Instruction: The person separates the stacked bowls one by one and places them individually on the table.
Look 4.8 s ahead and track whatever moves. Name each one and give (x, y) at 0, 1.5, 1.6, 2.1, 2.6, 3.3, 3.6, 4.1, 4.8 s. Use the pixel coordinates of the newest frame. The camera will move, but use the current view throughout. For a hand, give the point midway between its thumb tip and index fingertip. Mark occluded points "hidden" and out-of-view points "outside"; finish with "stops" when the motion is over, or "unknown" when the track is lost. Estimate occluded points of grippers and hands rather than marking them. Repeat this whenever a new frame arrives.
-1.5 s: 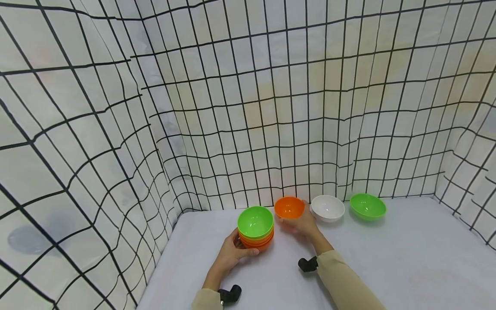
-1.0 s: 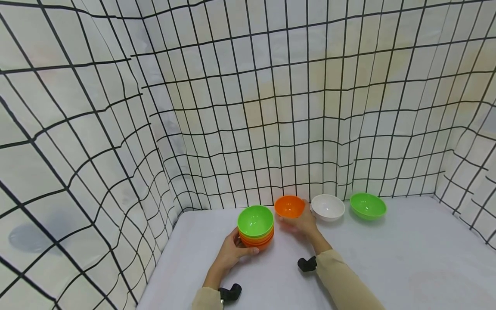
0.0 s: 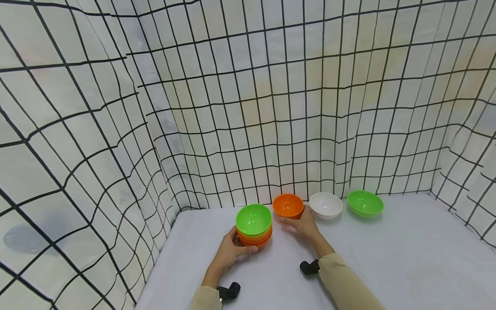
green plastic bowl: (253, 220) (253, 220) (253, 220) (253, 220) (253, 220) (254, 219) (254, 216) (257, 213) (274, 209)
right hand: (282, 211) (254, 218) (252, 218) (247, 218) (247, 217) (246, 216) (246, 213) (249, 210) (265, 208)

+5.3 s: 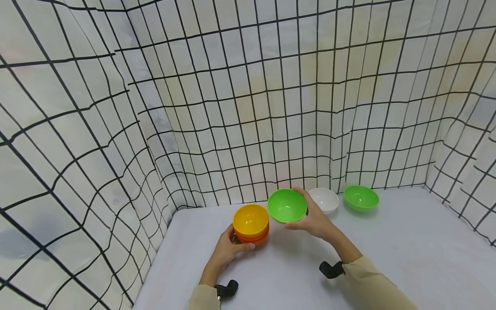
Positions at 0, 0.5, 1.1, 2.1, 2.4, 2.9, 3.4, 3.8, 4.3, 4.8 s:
green plastic bowl: (287, 207) (310, 210) (341, 219) (375, 226) (382, 227) stops
right hand: (279, 205) (302, 209) (333, 217) (369, 225) (375, 225) (377, 223) unknown

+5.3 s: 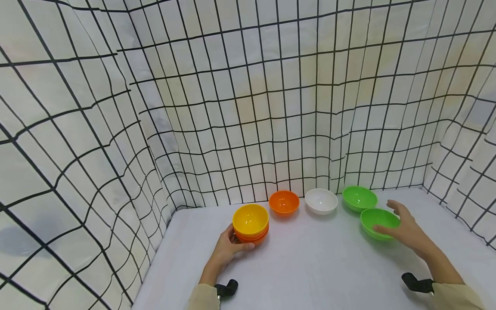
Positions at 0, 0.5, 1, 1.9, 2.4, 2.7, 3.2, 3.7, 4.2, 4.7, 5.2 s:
yellow plastic bowl: (250, 221) (250, 221) (250, 221) (250, 221) (250, 220) (250, 220) (250, 220) (255, 213) (269, 211) (286, 220) (301, 227)
right hand: (370, 212) (327, 207) (276, 219) (246, 218) (244, 218) (243, 217) (242, 218) (249, 211) (260, 211) (277, 218) (292, 224)

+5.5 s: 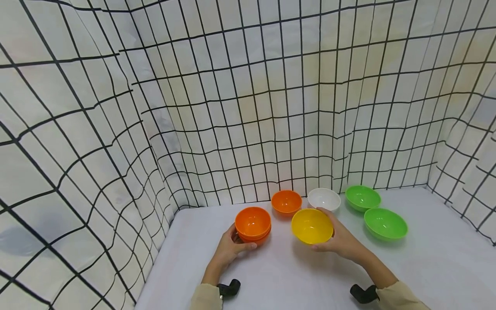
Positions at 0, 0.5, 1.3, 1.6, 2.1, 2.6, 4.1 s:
yellow plastic bowl: (312, 226) (323, 230) (333, 230) (335, 230) stops
right hand: (303, 225) (314, 228) (325, 227) (327, 228) (329, 228) stops

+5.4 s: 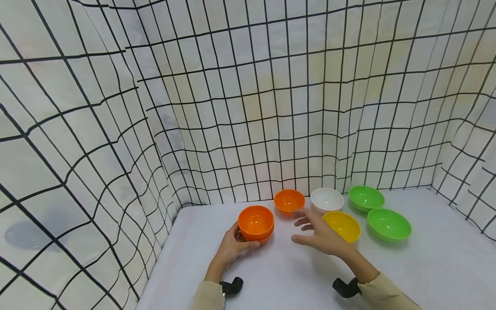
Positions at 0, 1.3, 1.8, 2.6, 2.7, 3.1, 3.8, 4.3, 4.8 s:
orange plastic bowl: (256, 221) (255, 221) (255, 221) (264, 211) (266, 210) (274, 210) (286, 218) (291, 224) (293, 229)
right hand: (280, 224) (249, 218) (249, 218) (257, 209) (259, 209) (266, 208) (278, 217) (282, 223) (284, 225)

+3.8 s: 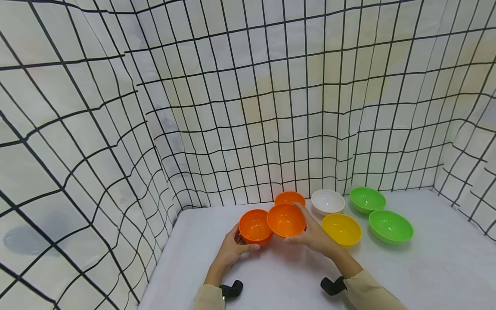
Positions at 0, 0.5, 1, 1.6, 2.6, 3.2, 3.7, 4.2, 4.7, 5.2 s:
orange plastic bowl: (286, 220) (291, 227) (293, 231) stops
right hand: (278, 219) (283, 225) (284, 227) (288, 230) (288, 229) (288, 229) (287, 229) (288, 229) (288, 227) (286, 224)

